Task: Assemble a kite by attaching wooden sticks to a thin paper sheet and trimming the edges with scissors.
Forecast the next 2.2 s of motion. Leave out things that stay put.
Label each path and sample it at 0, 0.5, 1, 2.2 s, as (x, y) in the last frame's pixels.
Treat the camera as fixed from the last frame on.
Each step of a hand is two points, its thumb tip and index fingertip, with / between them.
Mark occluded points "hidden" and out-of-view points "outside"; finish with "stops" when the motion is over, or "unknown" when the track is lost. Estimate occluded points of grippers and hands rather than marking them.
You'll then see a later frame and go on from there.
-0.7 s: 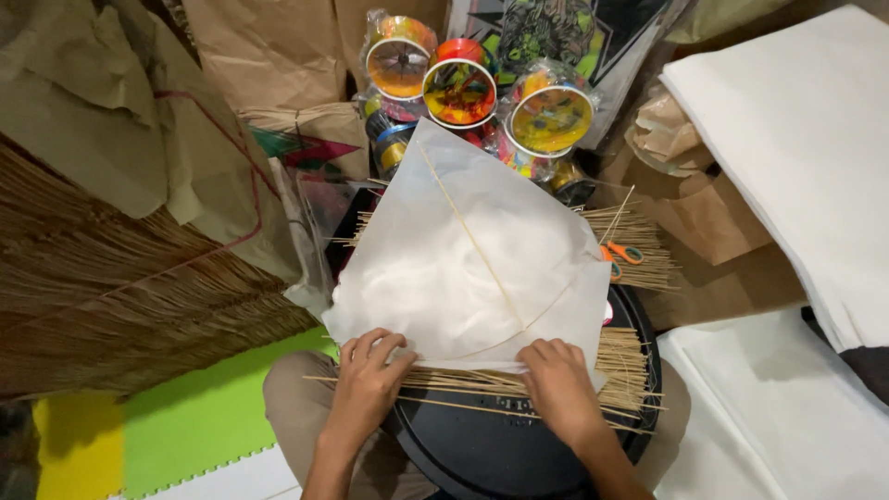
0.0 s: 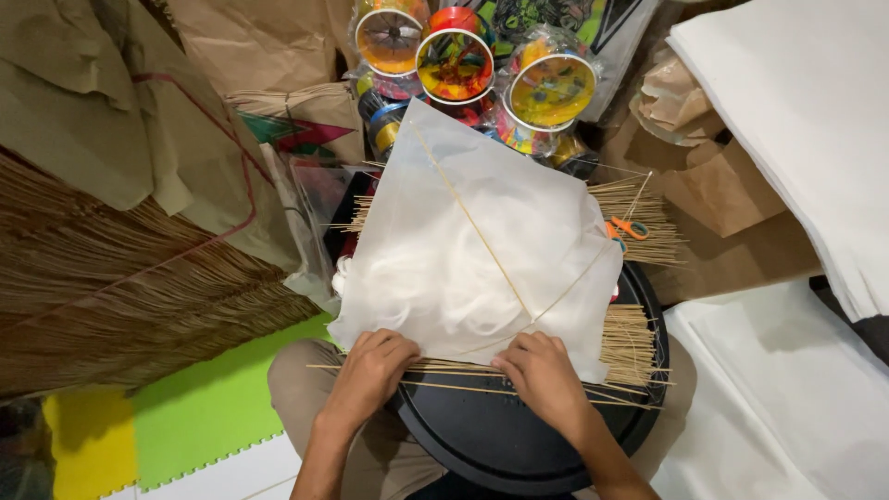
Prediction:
left hand: (417, 357)/(416, 355) (414, 353)/(417, 348) (474, 357)/(467, 351) (527, 393)/(539, 363)
right hand: (496, 363)/(497, 363) (503, 355)/(511, 358) (500, 352)/(507, 335) (565, 351)/(583, 330)

